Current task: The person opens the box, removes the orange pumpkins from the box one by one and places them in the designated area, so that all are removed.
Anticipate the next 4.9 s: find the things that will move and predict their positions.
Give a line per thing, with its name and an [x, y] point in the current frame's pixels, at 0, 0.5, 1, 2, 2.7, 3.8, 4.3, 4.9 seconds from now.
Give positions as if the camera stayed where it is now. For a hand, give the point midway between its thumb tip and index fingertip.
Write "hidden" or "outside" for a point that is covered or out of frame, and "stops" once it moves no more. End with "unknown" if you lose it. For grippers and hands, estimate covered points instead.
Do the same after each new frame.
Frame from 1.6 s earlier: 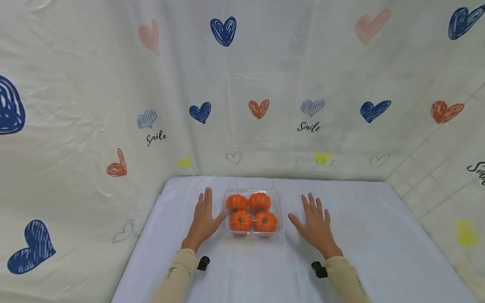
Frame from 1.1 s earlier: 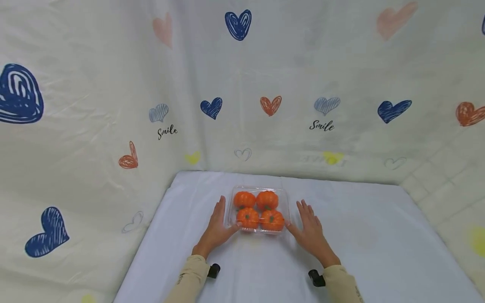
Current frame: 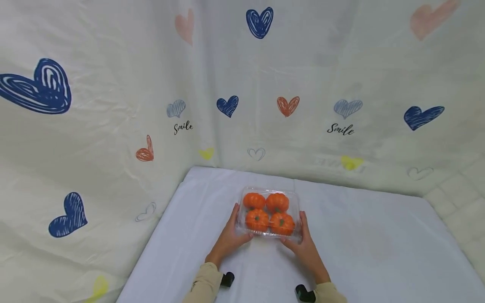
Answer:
right hand: [298, 224] [298, 223] [298, 223] [295, 223] [295, 222] [299, 223] [302, 224] [310, 188]

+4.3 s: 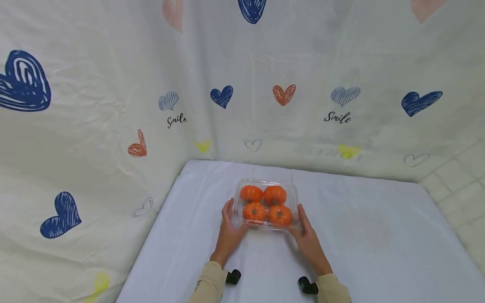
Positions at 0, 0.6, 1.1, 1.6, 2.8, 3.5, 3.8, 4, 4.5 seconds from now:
small orange pumpkin: [274, 195] [274, 195] [274, 195] [274, 195] [274, 195] [274, 199] [274, 194] [276, 192] [285, 188]
right hand: [300, 215] [308, 179] [310, 153] [308, 166] [276, 187] [278, 197] [280, 193] [282, 190] [294, 186]

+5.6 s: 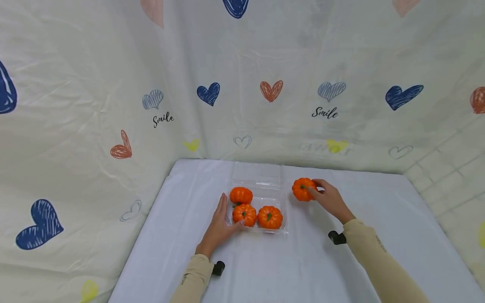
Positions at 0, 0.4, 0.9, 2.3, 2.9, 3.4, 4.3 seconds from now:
right hand: [317, 184] [317, 192] [319, 193] [300, 168] [279, 189] [269, 207] [272, 216]

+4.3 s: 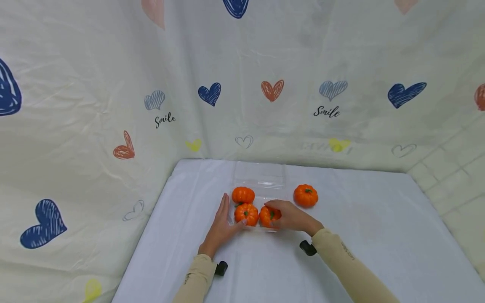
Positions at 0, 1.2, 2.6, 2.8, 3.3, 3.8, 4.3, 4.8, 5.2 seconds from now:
small orange pumpkin: [271, 217] [293, 211] [307, 221] stops
right hand: [274, 215] [295, 208] [310, 218] [312, 219] [314, 215] [307, 204] [287, 196] [270, 189] [260, 187]

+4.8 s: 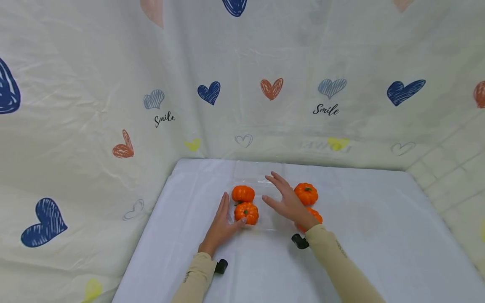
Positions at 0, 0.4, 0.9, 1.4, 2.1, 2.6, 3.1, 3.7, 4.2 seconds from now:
small orange pumpkin: [242, 194] [242, 194] [242, 194] [242, 193] [242, 193] [241, 189] [242, 187] [252, 186] [265, 186]
right hand: [270, 188] [260, 186] [245, 189] [242, 194] [245, 195] [244, 189] [247, 184] [261, 181] [276, 181]

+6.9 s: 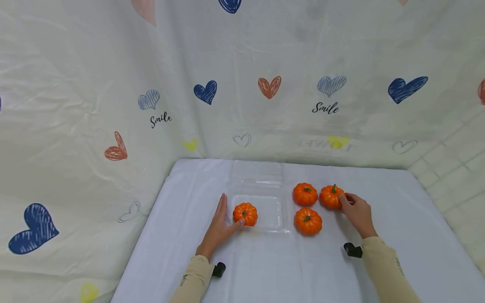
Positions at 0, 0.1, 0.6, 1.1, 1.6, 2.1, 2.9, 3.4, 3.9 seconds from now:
right hand: [351, 195] [351, 196] [351, 196] [362, 185] [346, 173] [307, 174] [256, 202] [252, 213] [252, 213]

